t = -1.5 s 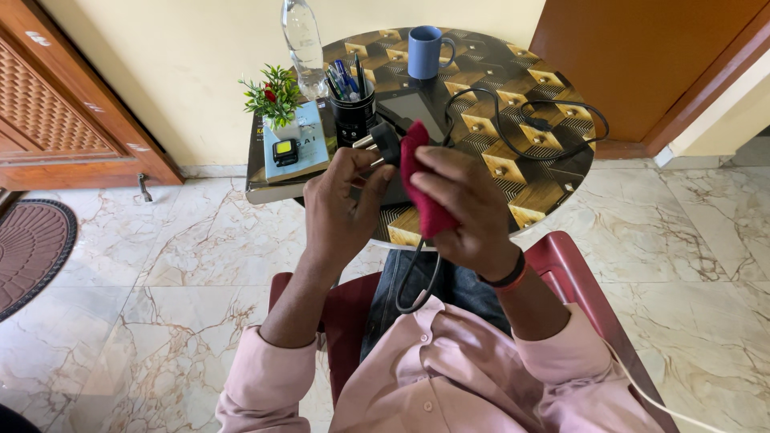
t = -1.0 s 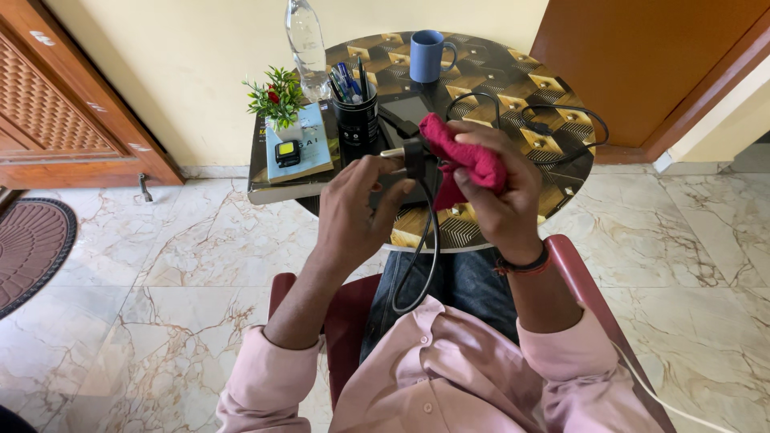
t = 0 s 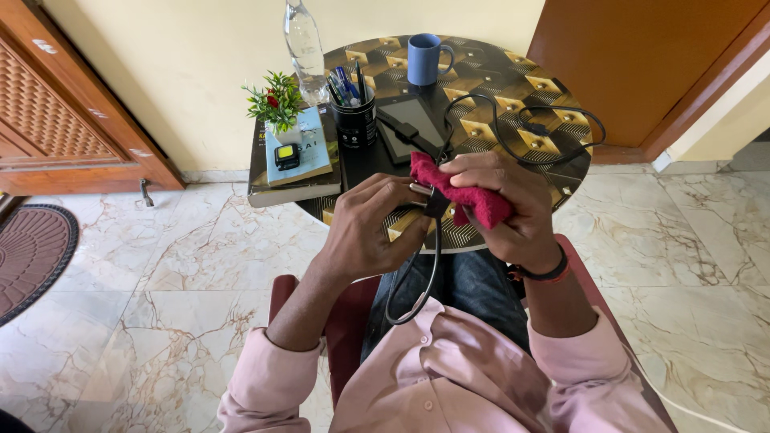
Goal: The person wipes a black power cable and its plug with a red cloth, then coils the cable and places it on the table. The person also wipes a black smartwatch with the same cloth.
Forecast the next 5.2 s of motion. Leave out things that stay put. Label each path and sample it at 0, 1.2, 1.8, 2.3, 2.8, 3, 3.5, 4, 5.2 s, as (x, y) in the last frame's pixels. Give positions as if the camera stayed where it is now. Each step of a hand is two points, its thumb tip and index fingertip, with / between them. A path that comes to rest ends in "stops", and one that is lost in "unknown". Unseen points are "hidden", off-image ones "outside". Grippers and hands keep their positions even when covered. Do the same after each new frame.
black power cable with plug: (437, 203) (435, 183) (397, 183) (399, 182) (402, 185) (401, 182) (401, 205) (390, 197) (360, 167)
red cloth: (467, 195) (460, 199) (477, 184) (444, 205) (418, 257) (470, 221) (434, 199) (431, 199) (410, 226)
left hand: (424, 222)/(422, 199) (435, 210)/(429, 170) (415, 186)/(418, 172) (402, 183)/(422, 181) (385, 167)/(421, 180) (385, 174)/(421, 182) (387, 178)/(418, 189) (377, 170)/(419, 179) (363, 176)/(373, 146)
right hand: (467, 202)/(460, 181) (425, 207)/(457, 178) (464, 191)/(488, 160) (429, 210)/(443, 170) (409, 265)/(407, 233) (450, 222)/(470, 193) (419, 208)/(439, 177) (431, 209)/(433, 179) (391, 240)/(393, 196)

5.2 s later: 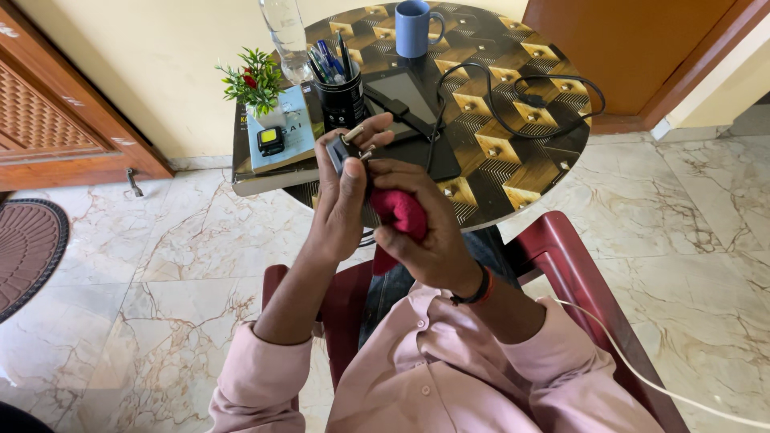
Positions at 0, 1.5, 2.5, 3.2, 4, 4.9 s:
black power cable with plug: (342, 152) (324, 193) (395, 215) (332, 165) (356, 167) (364, 163)
red cloth: (398, 214) (453, 192) (450, 198) (493, 170) (495, 149) (516, 151)
left hand: (345, 161)/(356, 127) outside (432, 228)/(405, 204) (203, 150)/(175, 170) (241, 175)/(220, 173) (343, 163)/(327, 156)
right hand: (378, 230)/(379, 181) (451, 196)/(443, 184) (448, 199)/(435, 179) (473, 183)/(472, 149) (497, 157)/(482, 126) (487, 169)/(496, 136)

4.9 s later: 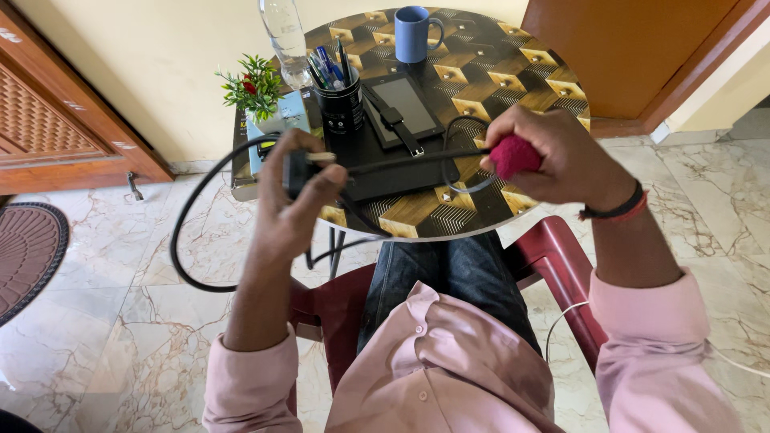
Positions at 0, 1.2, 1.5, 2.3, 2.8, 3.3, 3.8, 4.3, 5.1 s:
black power cable with plug: (361, 170) (345, 221) (413, 246) (342, 213) (361, 209) (383, 212) (453, 285) (468, 285) (424, 230)
red cloth: (513, 156) (493, 199) (462, 234) (478, 182) (504, 217) (509, 259) (647, 200) (542, 146) (502, 142)
left hand: (340, 170)/(325, 162) (375, 230)/(369, 186) (441, 273)/(451, 234) (377, 222)/(362, 214) (395, 216)/(376, 205) (406, 223)/(394, 189) (479, 319)/(483, 292) (443, 279)/(416, 252) (341, 219)/(331, 206)
right hand: (484, 175)/(492, 142) (490, 208)/(474, 181) (464, 233)/(441, 212) (456, 198)/(458, 173) (478, 239)/(451, 195) (482, 276)/(470, 258) (667, 184)/(655, 133) (523, 129)/(515, 109) (496, 138)/(523, 109)

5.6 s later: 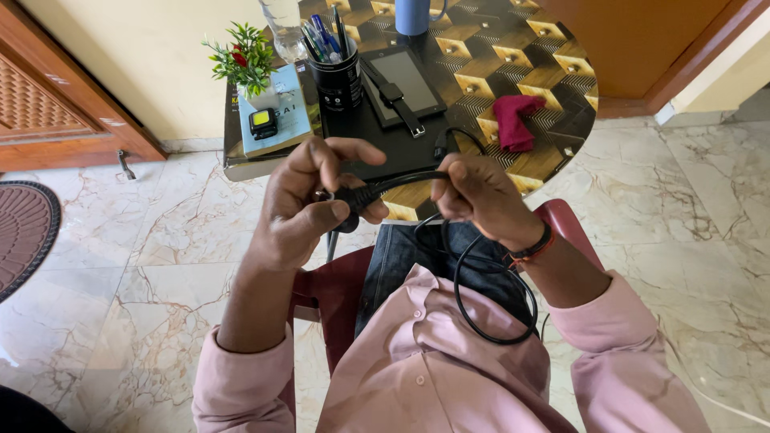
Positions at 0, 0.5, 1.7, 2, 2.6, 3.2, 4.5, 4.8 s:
black power cable with plug: (403, 180) (389, 208) (382, 218) (376, 220) (380, 222) (359, 202) (459, 226) (446, 175)
left hand: (346, 200)/(332, 181) (423, 257)/(438, 261) (362, 165)/(374, 137) (442, 237)/(434, 172) (464, 263)/(460, 218) (440, 203)/(424, 224) (448, 298)/(431, 267) (431, 167)/(418, 179)
right hand: (459, 165)/(436, 192) (408, 166)/(410, 172) (447, 208)/(442, 190) (427, 213)/(420, 185) (427, 233)/(412, 208) (460, 202)/(463, 191) (467, 204)/(471, 189) (466, 193)/(458, 158)

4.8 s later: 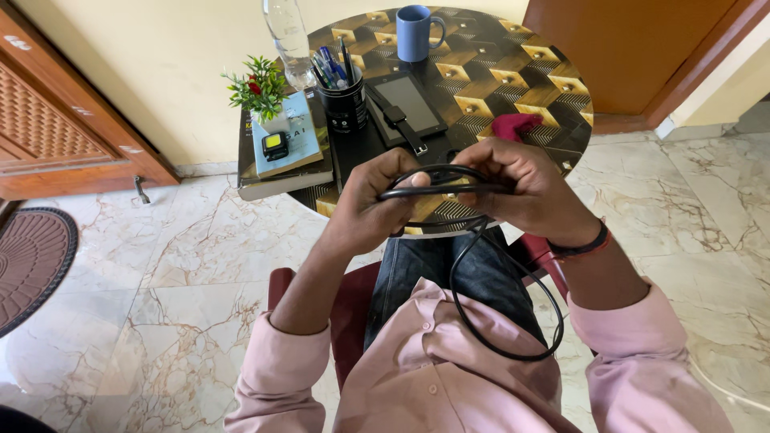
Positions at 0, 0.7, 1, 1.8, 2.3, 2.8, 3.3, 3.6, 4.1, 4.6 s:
black power cable with plug: (443, 186) (421, 217) (268, 115) (356, 141) (354, 197) (377, 142) (442, 192) (380, 180) (344, 201) (287, 109)
left hand: (428, 179)/(417, 191) (331, 256)/(342, 283) (44, 225)/(145, 260) (390, 178)/(354, 188) (329, 154)/(347, 166) (403, 178)/(387, 178) (457, 230)/(422, 212) (398, 217)/(365, 202) (227, 299)/(269, 296) (164, 210)/(221, 223)
right hand: (462, 203)/(454, 171) (500, 170)/(486, 166) (436, 180)/(432, 182) (409, 250)/(404, 236) (436, 227)/(440, 211) (453, 217)/(467, 198) (472, 225)/(486, 201) (498, 188)/(503, 170) (544, 129)/(553, 133) (502, 146)/(486, 149)

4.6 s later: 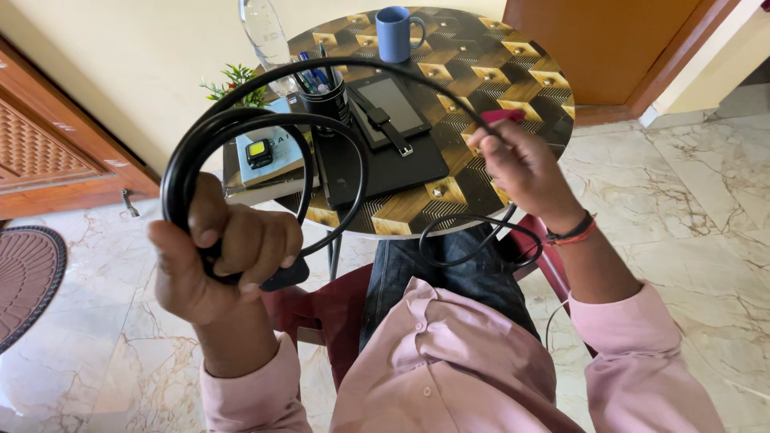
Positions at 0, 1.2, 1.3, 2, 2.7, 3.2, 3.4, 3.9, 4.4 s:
black power cable with plug: (267, 123) (303, 171) (310, 162) (299, 178) (324, 172) (331, 161) (388, 166) (429, 217) (394, 243)
left hand: (145, 231)/(205, 241) (322, 197)/(335, 203) (327, 193)/(340, 196) (316, 198)/(331, 194) (345, 177)/(355, 189) (345, 165)/(359, 185) (411, 177)/(414, 195) (449, 269)/(430, 242) (355, 312)/(342, 304)
right hand: (486, 148)/(471, 152) (407, 244)/(386, 208) (396, 251)/(388, 228) (404, 266)/(384, 229) (413, 269)/(395, 241) (420, 272)/(398, 243) (426, 266)/(420, 249) (476, 242)/(461, 221) (553, 128)/(555, 127)

